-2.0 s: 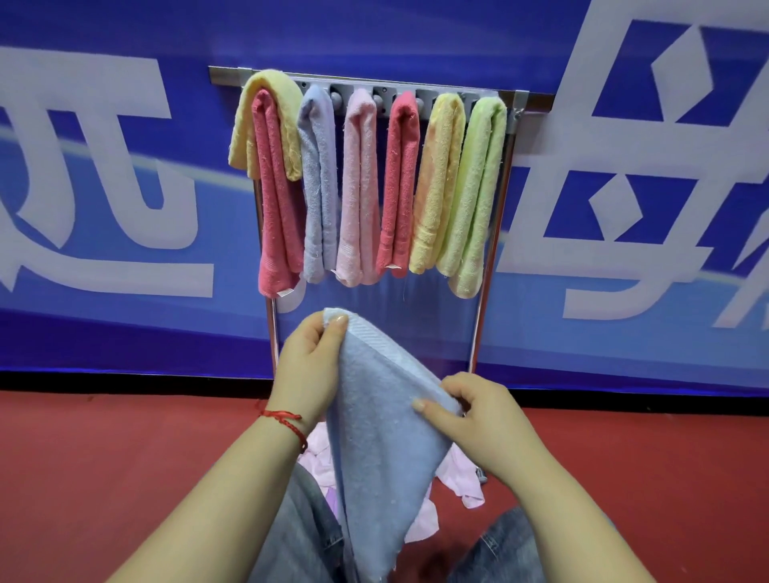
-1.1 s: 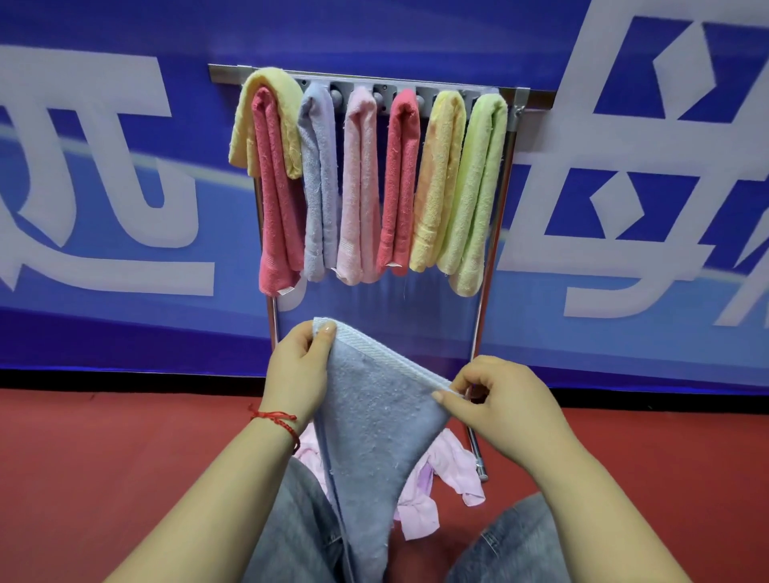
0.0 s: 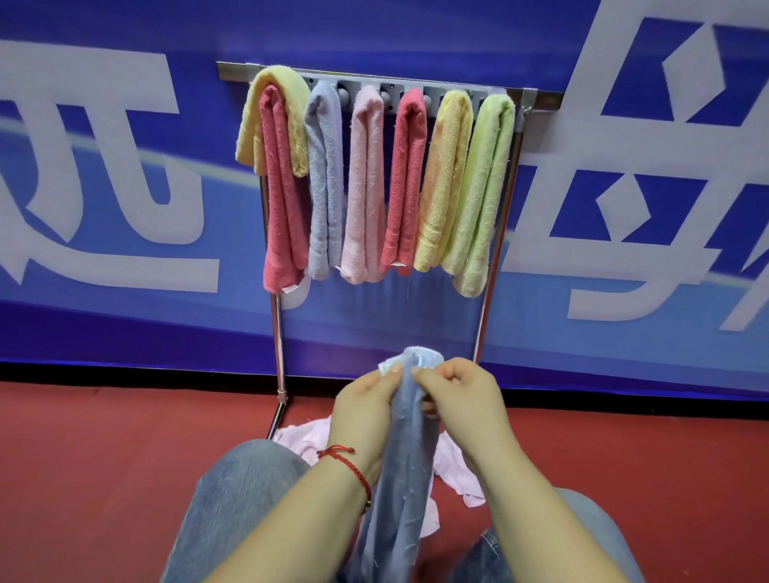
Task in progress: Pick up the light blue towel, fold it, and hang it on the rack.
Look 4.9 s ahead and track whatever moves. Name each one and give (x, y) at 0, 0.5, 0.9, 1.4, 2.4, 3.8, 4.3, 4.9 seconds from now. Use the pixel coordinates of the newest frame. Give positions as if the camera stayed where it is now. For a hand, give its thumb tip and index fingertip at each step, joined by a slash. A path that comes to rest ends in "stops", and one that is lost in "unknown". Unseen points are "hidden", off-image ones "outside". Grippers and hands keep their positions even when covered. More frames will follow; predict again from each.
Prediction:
light blue towel: (402, 463) (402, 451) (409, 457) (403, 465) (394, 459) (430, 430) (416, 416) (453, 418)
left hand: (402, 369)/(420, 372) (349, 344)/(348, 367) (369, 351)/(376, 372) (408, 366)/(426, 362) (377, 354)/(403, 367) (431, 327)/(444, 342) (398, 272)/(425, 283) (448, 392)/(467, 400)
right hand: (417, 376)/(432, 388) (450, 379)/(436, 371) (443, 379)/(478, 395) (439, 368)/(419, 389) (403, 395)/(432, 364) (473, 313)/(412, 345) (413, 395)/(406, 380) (464, 270)/(469, 274)

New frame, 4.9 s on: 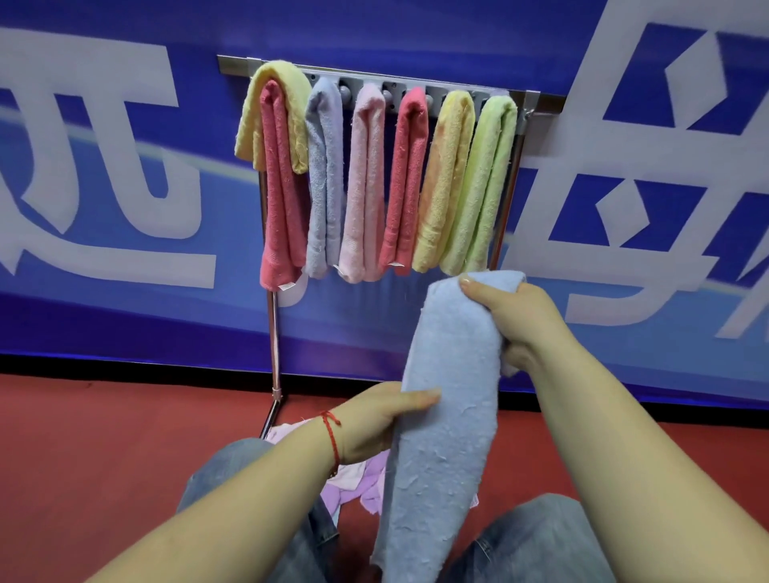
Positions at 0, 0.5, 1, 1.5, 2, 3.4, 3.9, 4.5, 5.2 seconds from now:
light blue towel: (447, 421) (433, 434) (415, 427) (402, 438) (383, 407) (390, 414) (381, 413) (415, 397) (396, 419)
left hand: (443, 395)/(462, 403) (420, 334)/(441, 340) (390, 325)/(439, 354) (397, 350)/(416, 357) (389, 306)/(409, 312) (364, 309)/(372, 294) (326, 315)/(330, 315) (379, 370)/(419, 401) (397, 400)/(423, 383)
right hand: (462, 271)/(467, 276) (457, 325)/(400, 357) (430, 331)/(412, 329) (434, 349)/(413, 362) (412, 369)/(418, 332) (395, 403)/(385, 415) (399, 423)/(380, 411) (407, 362)/(403, 363) (412, 383)/(449, 376)

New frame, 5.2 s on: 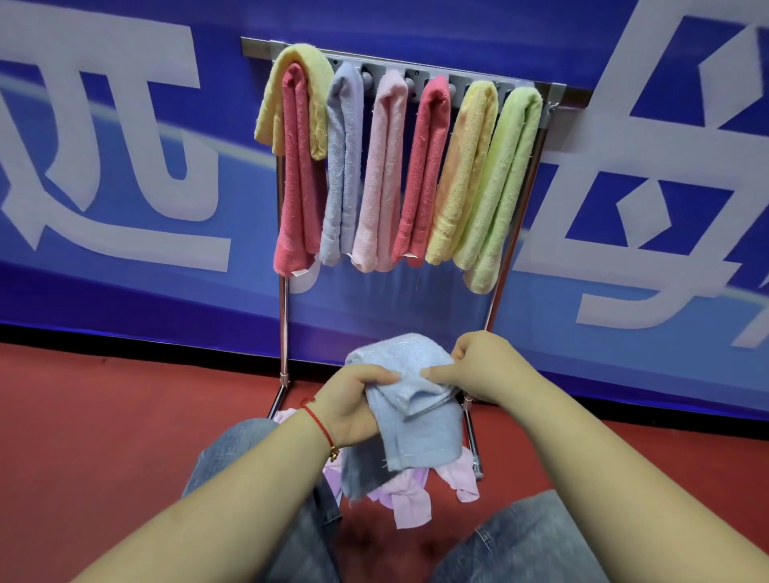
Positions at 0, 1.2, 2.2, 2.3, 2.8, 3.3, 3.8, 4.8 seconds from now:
light blue towel: (406, 406) (388, 370) (405, 412) (406, 390) (452, 329) (431, 299) (386, 280) (354, 49)
left hand: (409, 387)/(434, 373) (365, 372)/(395, 346) (420, 379)/(436, 391) (412, 374)/(420, 388) (419, 341)/(400, 297) (404, 288)/(422, 265) (405, 213)/(420, 209) (304, 82)/(302, 73)
right hand: (423, 372)/(461, 367) (418, 359)/(406, 351) (427, 346)/(415, 350) (432, 338)/(426, 340) (434, 316)/(449, 308) (417, 326)/(415, 313) (406, 281)/(395, 251) (381, 68)/(369, 62)

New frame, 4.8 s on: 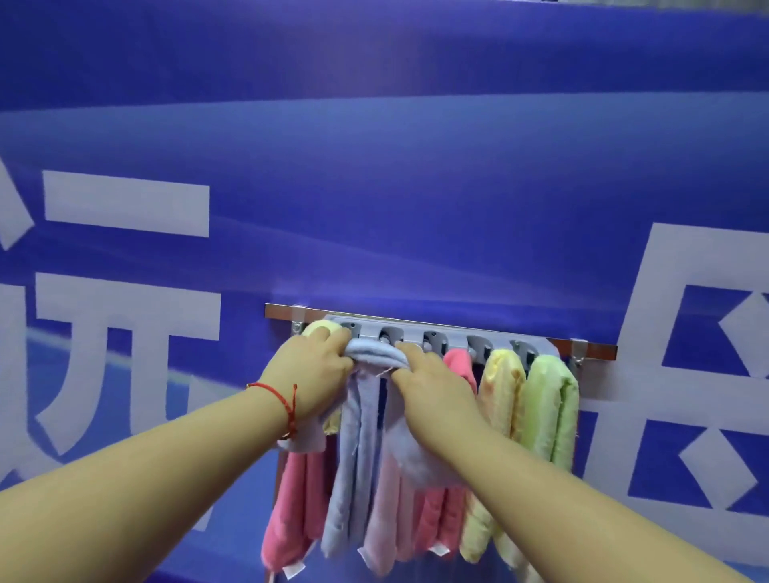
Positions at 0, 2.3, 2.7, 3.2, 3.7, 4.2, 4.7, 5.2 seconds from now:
light blue towel: (375, 358) (372, 360) (371, 362) (370, 363) (377, 363) (362, 368) (361, 370) (353, 384)
left hand: (320, 393)/(318, 382) (381, 403)/(376, 388) (367, 419)/(369, 409) (363, 428)/(376, 405) (403, 390)/(403, 387) (349, 411)/(356, 412) (332, 427)/(336, 427) (346, 516)/(356, 494)
right hand: (404, 380)/(391, 367) (384, 402)/(381, 384) (388, 448)/(381, 411) (362, 409)/(378, 401) (401, 404)/(408, 401) (359, 423)/(360, 430) (355, 451)/(372, 418) (349, 522)/(364, 478)

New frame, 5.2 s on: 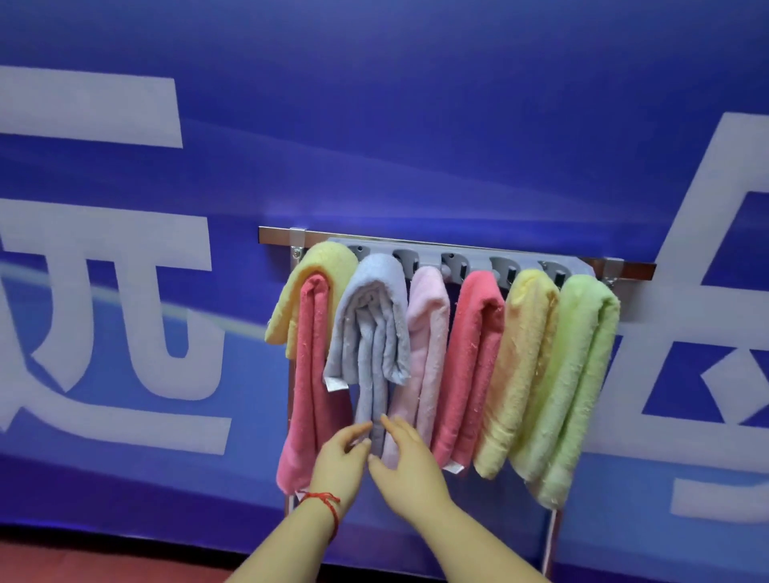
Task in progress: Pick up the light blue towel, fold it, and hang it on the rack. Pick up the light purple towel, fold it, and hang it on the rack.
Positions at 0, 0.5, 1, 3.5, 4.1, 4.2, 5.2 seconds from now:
left hand: (364, 444)/(373, 423) outside outside outside outside outside outside
right hand: (368, 451)/(381, 408) outside outside outside outside outside outside

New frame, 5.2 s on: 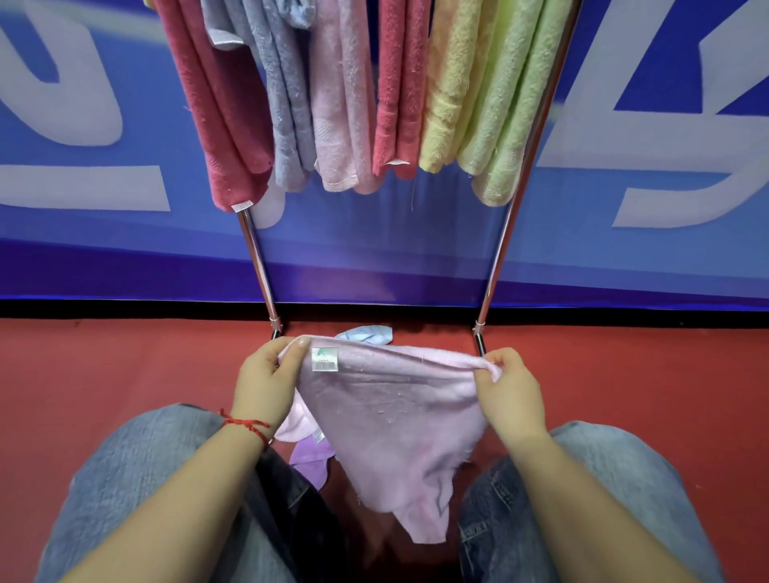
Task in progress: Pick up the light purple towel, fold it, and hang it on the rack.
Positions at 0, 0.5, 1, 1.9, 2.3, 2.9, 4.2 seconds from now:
light purple towel: (394, 421) (383, 421) (401, 430) (399, 443) (404, 446) (401, 429) (428, 482)
left hand: (302, 337)/(314, 349) (255, 329)/(271, 353) (362, 344)/(365, 353) (413, 364)/(424, 360) (419, 368)/(411, 376) (340, 354)/(341, 348) (342, 359)/(350, 376)
right hand: (484, 369)/(481, 364) (493, 357)/(491, 373) (458, 355)/(456, 362) (429, 376)/(436, 347) (434, 397)/(442, 407) (460, 349)/(458, 354) (529, 333)/(560, 362)

